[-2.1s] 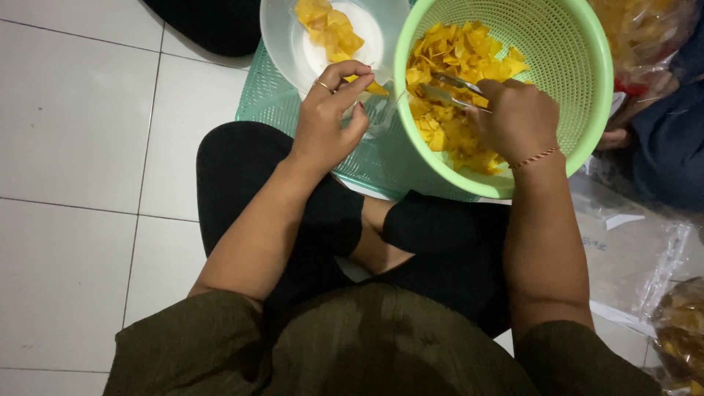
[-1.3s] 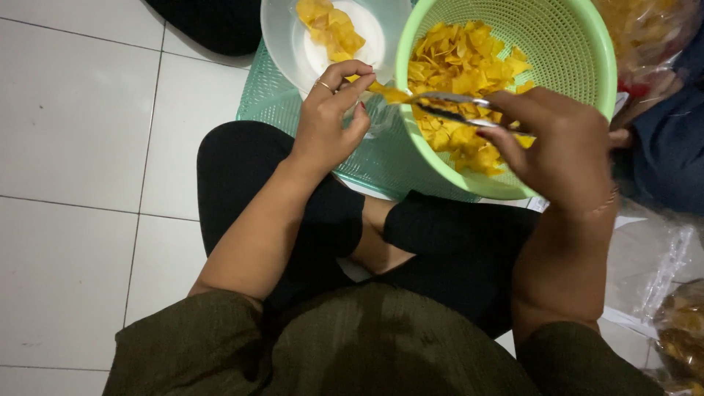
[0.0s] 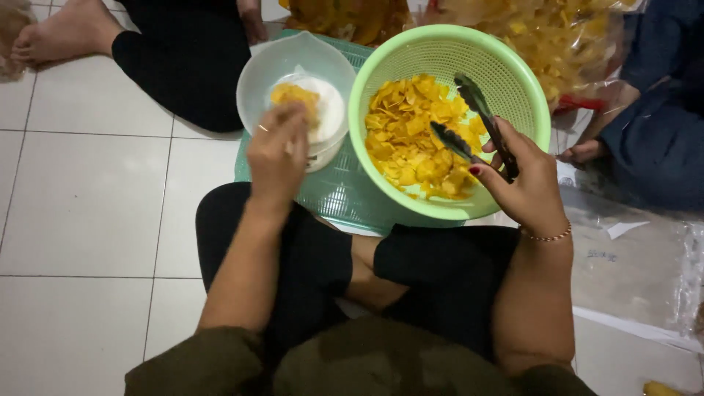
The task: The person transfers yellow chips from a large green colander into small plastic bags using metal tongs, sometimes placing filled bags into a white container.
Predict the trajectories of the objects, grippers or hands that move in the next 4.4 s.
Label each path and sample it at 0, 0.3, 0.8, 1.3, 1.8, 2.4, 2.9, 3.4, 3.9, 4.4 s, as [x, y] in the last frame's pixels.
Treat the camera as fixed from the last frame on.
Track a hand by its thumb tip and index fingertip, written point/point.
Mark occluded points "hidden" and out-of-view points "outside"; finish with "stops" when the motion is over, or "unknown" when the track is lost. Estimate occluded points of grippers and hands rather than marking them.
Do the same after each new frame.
metal tongs: [480, 134] [563, 108] outside [675, 59] [613, 122] [497, 194] [511, 201] [534, 207] [561, 200] [558, 213]
small clear plastic bag filled with chips: [295, 105] [396, 49] [618, 168] hidden hidden hidden hidden hidden hidden hidden
left hand: [300, 121]/[304, 111] [394, 15]/outside [541, 162]/[566, 138] [428, 198]/[437, 188] [424, 191]/[432, 181] [432, 188]/[440, 185] [443, 194]/[450, 189] [433, 205]/[444, 202] [426, 204]/[434, 201] [428, 206]/[436, 204]
right hand: [473, 171]/[494, 119] [568, 137]/[543, 117] [659, 157]/[672, 155] [648, 45]/[696, 35] [574, 136]/[585, 125] [479, 209]/[492, 213] [499, 219]/[502, 222] [518, 223]/[518, 227] [528, 216]/[544, 227] [535, 235]/[540, 243]

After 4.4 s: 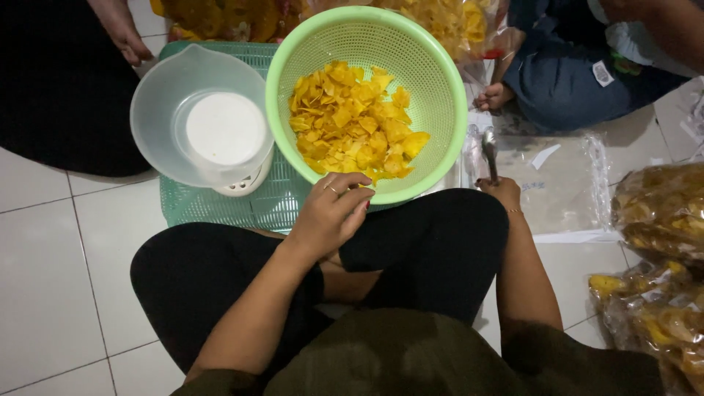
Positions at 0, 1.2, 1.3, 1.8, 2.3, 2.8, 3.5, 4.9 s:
metal tongs: [491, 157] [366, 109] [380, 96] [396, 91] [380, 95] [391, 88] [377, 105] [327, 154]
small clear plastic bag: hidden [284, 95] [277, 98] [343, 134] [348, 150] [350, 158] [318, 112] [295, 121]
left hand: [367, 197]/[374, 193] [283, 113]/[306, 100] [284, 118]/[304, 112] [341, 161]/[333, 158] [348, 175]/[341, 158] [338, 189]/[338, 138] [325, 137]/[288, 76] [314, 134]/[274, 83]
right hand: [478, 184]/[484, 189] [352, 145]/[341, 143] [365, 136]/[350, 127] [363, 132]/[359, 134] [355, 142]/[362, 137] [366, 131]/[372, 124] [353, 142]/[355, 136] [321, 158]/[323, 141]

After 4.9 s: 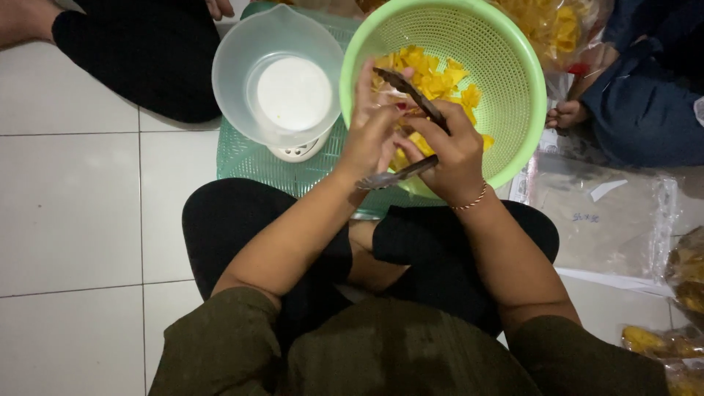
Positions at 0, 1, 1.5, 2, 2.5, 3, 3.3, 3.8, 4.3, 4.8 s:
metal tongs: [411, 132] [478, 65] [427, 113] [426, 115] [470, 143] [464, 105] [472, 110] [472, 113] [488, 92] [440, 106]
small clear plastic bag: [385, 93] [376, 118] [366, 104] [367, 111] [367, 108] [366, 106] [357, 99] [339, 90] [334, 91] [298, 86]
large yellow chip: hidden hidden hidden hidden hidden hidden [435, 105] [434, 108] [429, 67] [388, 87]
left hand: [399, 110]/[369, 52] [353, 92]/[341, 50] [341, 86]/[331, 49] [346, 89]/[341, 52] [342, 85]/[337, 47] [338, 83]/[336, 46] [324, 79]/[326, 42] [313, 75]/[312, 32] [309, 70]/[307, 28] [298, 76]/[261, 25]
right hand: [403, 135]/[412, 119] [454, 104]/[472, 89] [440, 125]/[458, 105] [435, 134]/[445, 114] [478, 170]/[495, 136] [471, 124]/[487, 101] [484, 127]/[489, 112] [482, 128]/[490, 116] [483, 110]/[494, 80] [460, 118]/[462, 95]

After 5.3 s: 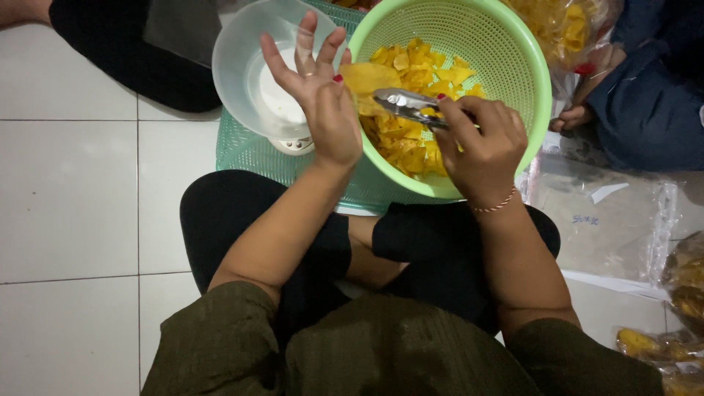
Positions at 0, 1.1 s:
small clear plastic bag: [280, 64] [288, 47]
large yellow chip: [368, 81] [343, 78]
left hand: [345, 88]/[270, 34] [315, 61]/[284, 12]

